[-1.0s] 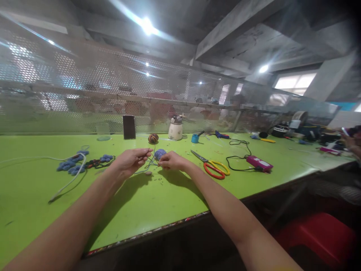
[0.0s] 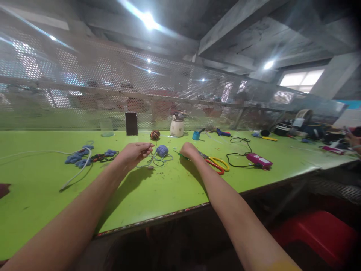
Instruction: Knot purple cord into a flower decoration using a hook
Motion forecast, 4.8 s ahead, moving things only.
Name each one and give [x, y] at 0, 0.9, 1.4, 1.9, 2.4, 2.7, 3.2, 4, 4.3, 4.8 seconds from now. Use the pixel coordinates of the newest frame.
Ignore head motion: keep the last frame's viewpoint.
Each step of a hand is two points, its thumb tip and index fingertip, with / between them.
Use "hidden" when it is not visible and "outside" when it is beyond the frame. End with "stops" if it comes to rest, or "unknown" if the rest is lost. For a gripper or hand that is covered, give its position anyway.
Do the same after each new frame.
green-handled crochet hook: hidden [174, 140] [167, 148] [167, 148] [168, 148] [168, 149] [168, 152] [168, 150] [168, 157] [165, 162]
dark purple cord strand: [155, 148] [151, 148] [152, 149] [154, 149] [154, 153] [153, 154] [154, 157] [156, 155] [157, 165] [158, 168]
left hand: [151, 146]/[154, 146] [147, 145]/[151, 145] [147, 145]/[151, 145] [149, 147]/[153, 146] [152, 151]/[156, 152] [151, 153]/[154, 155] [151, 157]/[155, 160] [151, 158]/[156, 155] [152, 167]/[157, 167] [153, 166]/[160, 166]

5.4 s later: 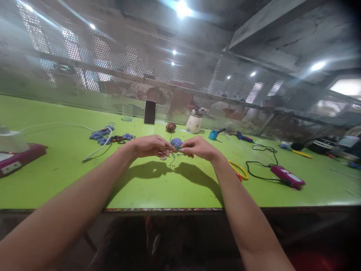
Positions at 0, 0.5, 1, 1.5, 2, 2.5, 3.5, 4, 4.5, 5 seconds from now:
green-handled crochet hook: [180, 151] [180, 148] [183, 151] [184, 163] [183, 155] [182, 151] [180, 147] [179, 147] [179, 155] [181, 166]
dark purple cord strand: [173, 153] [173, 151] [174, 150] [174, 151] [172, 148] [169, 145] [171, 142] [171, 143] [171, 143] [178, 149]
left hand: [167, 152]/[175, 152] [175, 143]/[175, 151] [176, 144]/[173, 154] [176, 150]/[171, 161] [174, 146]/[169, 156] [173, 137]/[170, 148] [175, 140]/[172, 142] [176, 142]/[171, 147] [174, 145]/[173, 148] [178, 152]/[177, 154]
right hand: [180, 152]/[180, 154] [176, 150]/[180, 155] [183, 138]/[181, 143] [190, 139]/[180, 137] [173, 142]/[173, 150] [173, 147]/[177, 154] [174, 143]/[179, 151] [174, 145]/[181, 152] [178, 134]/[181, 146] [178, 133]/[175, 147]

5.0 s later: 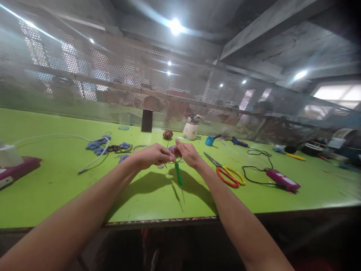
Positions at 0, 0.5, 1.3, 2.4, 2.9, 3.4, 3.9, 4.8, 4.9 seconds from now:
green-handled crochet hook: [179, 175] [174, 148] [187, 146] [194, 147] [190, 145] [186, 145] stops
dark purple cord strand: [175, 157] [165, 146] [165, 145] [168, 151] [168, 146] [168, 143] [170, 143] stops
left hand: [175, 160]/[174, 163] [168, 141]/[166, 145] [165, 142]/[166, 145] [168, 147]/[168, 152] [169, 145]/[171, 145] [171, 141]/[166, 143] [170, 142]/[169, 144] stops
right hand: [175, 141]/[172, 155] [169, 149]/[171, 153] [184, 144]/[182, 153] [191, 144]/[187, 156] [188, 142]/[183, 150] [184, 142]/[182, 151] [183, 141]/[183, 154] stops

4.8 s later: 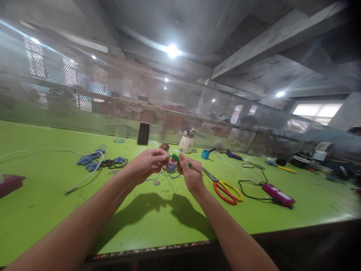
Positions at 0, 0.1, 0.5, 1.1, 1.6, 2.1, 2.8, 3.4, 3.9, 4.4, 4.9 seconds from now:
green-handled crochet hook: [182, 161] [182, 161] [181, 161] [184, 160] [184, 158] [183, 159] [183, 159] [179, 165] [177, 170] [178, 169] [181, 172]
dark purple cord strand: [169, 160] [169, 160] [168, 158] [167, 157] [168, 158] [169, 159] [169, 161] [167, 168] [167, 170] [167, 168] [169, 168]
left hand: [171, 157]/[168, 159] [171, 158]/[168, 159] [168, 158]/[170, 156] [168, 157]/[166, 158] [168, 158]/[166, 158] [167, 159]/[166, 159] [169, 158]/[166, 161] [170, 163]/[166, 167] [172, 162]/[169, 165] [167, 161]/[169, 160] [168, 167]/[172, 163]
right hand: [180, 156]/[179, 170] [181, 155]/[181, 171] [179, 157]/[176, 167] [184, 153]/[176, 164] [186, 150]/[179, 161] [185, 150]/[177, 161] [183, 154]/[177, 154] [176, 164]/[172, 165] [168, 167]/[165, 167] [171, 163]/[169, 165] [172, 165]/[170, 167]

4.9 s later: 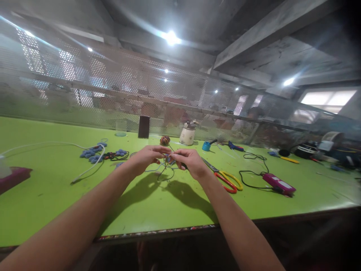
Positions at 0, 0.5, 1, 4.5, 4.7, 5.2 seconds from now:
green-handled crochet hook: [180, 163] [182, 163] [185, 163] [207, 153] [208, 153] [211, 153]
dark purple cord strand: [169, 159] [169, 161] [167, 158] [162, 139] [166, 142] [172, 142]
left hand: [167, 158]/[171, 154] [171, 168]/[175, 165] [167, 159]/[164, 164] [136, 136]/[130, 123] [131, 132]/[129, 143] unknown
right hand: [171, 155]/[169, 158] [173, 159]/[170, 159] [175, 157]/[171, 156] [203, 145]/[203, 144] [204, 145]/[205, 145] [207, 142]/[208, 143]

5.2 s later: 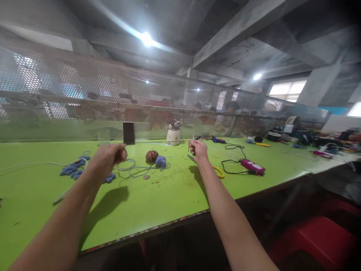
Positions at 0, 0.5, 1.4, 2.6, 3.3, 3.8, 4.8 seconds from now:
green-handled crochet hook: [194, 150] [186, 153] [181, 158] [170, 162] [162, 163] [161, 168] [163, 169]
dark purple cord strand: [158, 145] [147, 144] [150, 148] [147, 153] [149, 151] [147, 155] [148, 156]
right hand: [189, 141]/[191, 142] [178, 147]/[181, 148] [172, 153]/[173, 155] [161, 159]/[161, 160] [157, 157]/[153, 158] [152, 162]/[151, 150] [153, 162]/[150, 155]

